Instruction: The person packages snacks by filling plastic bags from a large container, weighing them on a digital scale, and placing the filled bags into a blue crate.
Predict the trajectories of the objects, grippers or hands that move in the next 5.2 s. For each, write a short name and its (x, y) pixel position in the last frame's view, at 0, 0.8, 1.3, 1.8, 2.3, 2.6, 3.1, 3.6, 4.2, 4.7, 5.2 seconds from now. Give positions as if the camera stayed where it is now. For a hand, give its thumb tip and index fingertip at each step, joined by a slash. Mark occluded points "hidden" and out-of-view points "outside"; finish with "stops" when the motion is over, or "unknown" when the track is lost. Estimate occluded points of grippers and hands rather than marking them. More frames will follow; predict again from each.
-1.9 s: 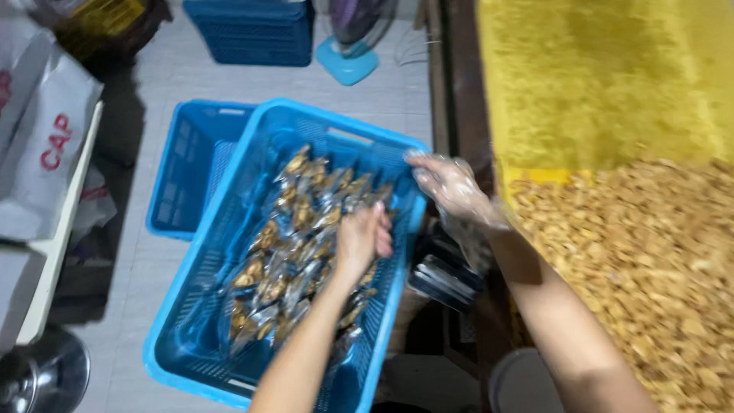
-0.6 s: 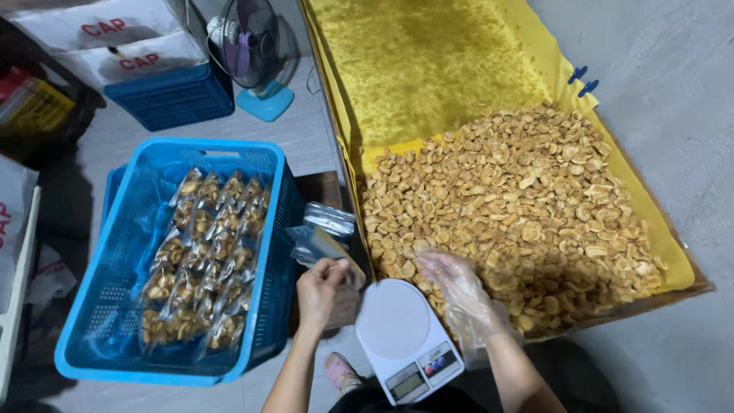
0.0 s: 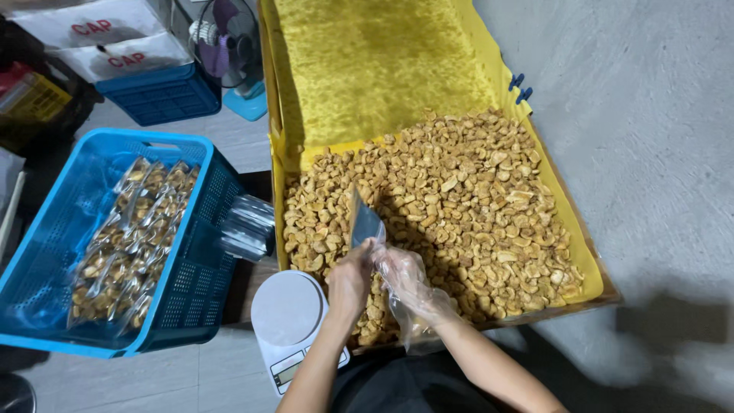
clear and silver zip pouch: (366, 224) (366, 235) (362, 229) (368, 238) (367, 228) (365, 229) (388, 221) (371, 222) (366, 225) (372, 232) (386, 230)
left hand: (365, 258)/(371, 254) (369, 260)/(377, 233) (349, 258)/(335, 218) (313, 238)/(315, 228) (321, 223)/(320, 234) (319, 221)/(317, 211) (325, 226)/(332, 230) (370, 233)/(372, 225) (344, 242)/(361, 202) (356, 245)/(367, 206) (372, 245)/(377, 210)
right hand: (378, 264)/(367, 258) (392, 234)/(389, 226) (374, 229)/(375, 237) (430, 231)/(417, 223) (412, 240)/(410, 238) (407, 245)/(416, 229) (443, 223)/(454, 215) (385, 225)/(382, 224) (408, 329)/(402, 277) (410, 300)/(409, 280) (440, 214)/(435, 206)

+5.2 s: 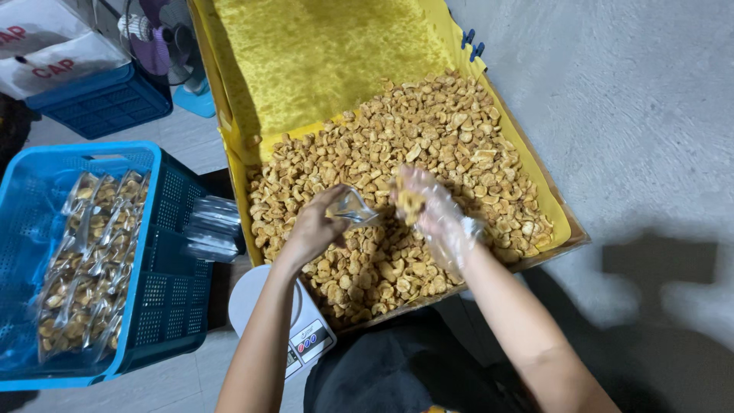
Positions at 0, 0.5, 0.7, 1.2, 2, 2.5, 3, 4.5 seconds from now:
clear and silver zip pouch: (353, 210) (381, 196) (382, 198) (349, 213) (340, 197) (363, 199) (375, 202) (356, 198)
handful of golden snacks: (407, 200) (396, 152) (382, 166) hidden hidden hidden hidden hidden
handful of golden snacks: hidden hidden hidden hidden hidden (400, 174) (372, 179) hidden
left hand: (341, 228)/(341, 191) (378, 203)/(370, 169) (377, 203)/(368, 170) (343, 231)/(341, 188) (324, 197)/(317, 165) (351, 212)/(348, 171) (362, 204)/(359, 169) (317, 227)/(312, 218)
right hand: (406, 185)/(401, 177) (405, 116)/(387, 124) (383, 131)/(374, 129) (483, 187)/(488, 177) (431, 217)/(438, 215) (395, 158)/(383, 148) (358, 146)/(347, 139) (395, 172)/(391, 167)

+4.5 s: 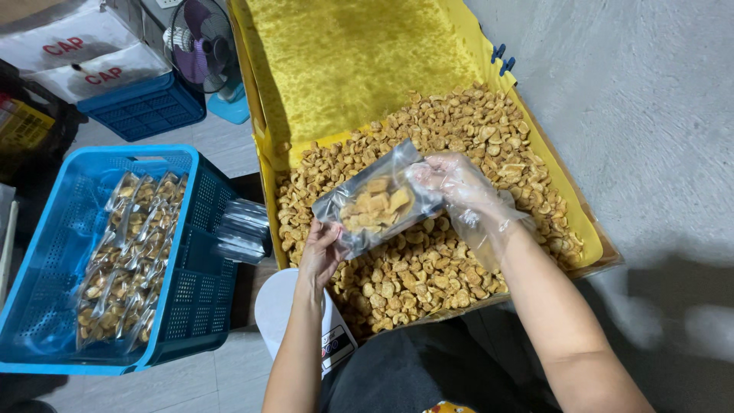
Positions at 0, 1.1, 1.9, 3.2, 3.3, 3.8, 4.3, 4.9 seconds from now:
clear and silver zip pouch: (374, 203) (372, 208) (381, 201) (343, 225) (343, 225) (346, 222) (391, 207) (397, 206)
handful of golden snacks: hidden hidden hidden hidden hidden hidden (397, 148) (395, 174)
left hand: (335, 231)/(330, 222) (344, 227)/(345, 232) (330, 224)/(346, 228) (323, 233)/(329, 198) (324, 235)/(329, 199) (328, 226)/(331, 193) (378, 205)/(377, 173) (387, 208)/(378, 174)
right hand: (414, 179)/(410, 174) (401, 188)/(395, 185) (408, 178)/(403, 175) (388, 187)/(418, 165) (395, 174)/(422, 166) (422, 237)/(407, 208) (396, 131)/(386, 110) (397, 126)/(398, 113)

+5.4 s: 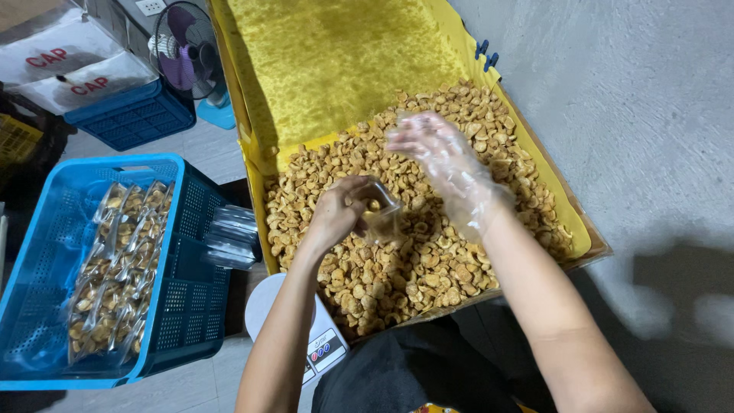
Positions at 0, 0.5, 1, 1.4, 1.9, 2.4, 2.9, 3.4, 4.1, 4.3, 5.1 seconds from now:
clear and silver zip pouch: (377, 213) (338, 229) (347, 232) (362, 216) (381, 215) (370, 214) (350, 221) (353, 217) (292, 257) (257, 285) (222, 324)
handful of golden snacks: hidden hidden hidden (420, 194) (380, 170) hidden hidden hidden hidden hidden hidden
left hand: (361, 206)/(369, 180) (320, 233)/(327, 202) (328, 236)/(337, 206) (349, 222)/(357, 186) (368, 211)/(365, 179) (356, 230)/(361, 197) (329, 220)/(341, 190) (336, 221)/(346, 188) (271, 276)/(271, 238) (238, 304)/(236, 267) (189, 353)/(180, 345)
right hand: (436, 121)/(399, 139) (412, 247)/(413, 243) (419, 256)/(419, 249) (407, 190)/(395, 179) (356, 165)/(357, 159) (399, 168)/(394, 165) (429, 250)/(427, 254) (368, 179)/(361, 172) (371, 216)/(363, 206) (350, 228)/(343, 221) (315, 267)/(312, 262)

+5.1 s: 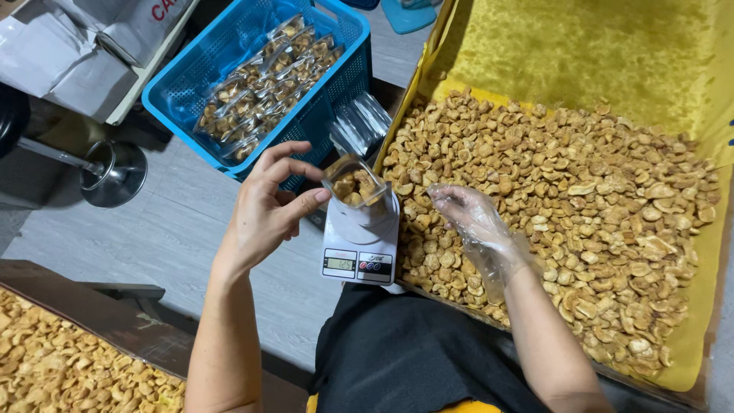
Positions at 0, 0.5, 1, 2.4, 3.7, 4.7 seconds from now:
clear and silver zip pouch: (358, 193) (374, 196) (432, 127) (435, 129) (454, 181) (484, 138)
left hand: (324, 195)/(317, 185) (359, 223)/(368, 190) (416, 65)/(404, 70) (445, 174)/(415, 110) (446, 220)/(430, 136) (489, 187)/(452, 75)
right hand: (436, 204)/(432, 198) (441, 215)/(439, 207) (459, 199)/(438, 193) (527, 202)/(510, 198) (517, 146)/(500, 140) (505, 186)/(482, 168)

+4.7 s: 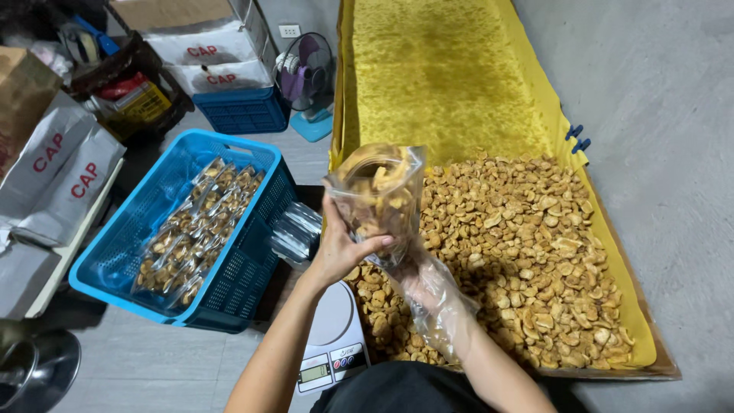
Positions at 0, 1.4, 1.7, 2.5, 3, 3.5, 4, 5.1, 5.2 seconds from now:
clear and silver zip pouch: (378, 206) (376, 296) (382, 329) (364, 336) (360, 340) (238, 302) (167, 259) (167, 295) (167, 295)
left hand: (393, 242)/(333, 171) (372, 236)/(365, 236) (368, 273)/(358, 276) (359, 265)/(353, 258) (302, 296)/(281, 295) (192, 314)/(211, 279) (140, 276)/(136, 247) (264, 252)/(260, 246) (280, 251)/(275, 251)
right hand: (412, 236)/(392, 228) (406, 219)/(397, 219) (376, 273)/(371, 259) (369, 260)/(361, 257) (357, 267)/(350, 267) (229, 270)/(208, 268) (162, 238)/(140, 239) (333, 225)/(324, 225) (344, 241)/(344, 232)

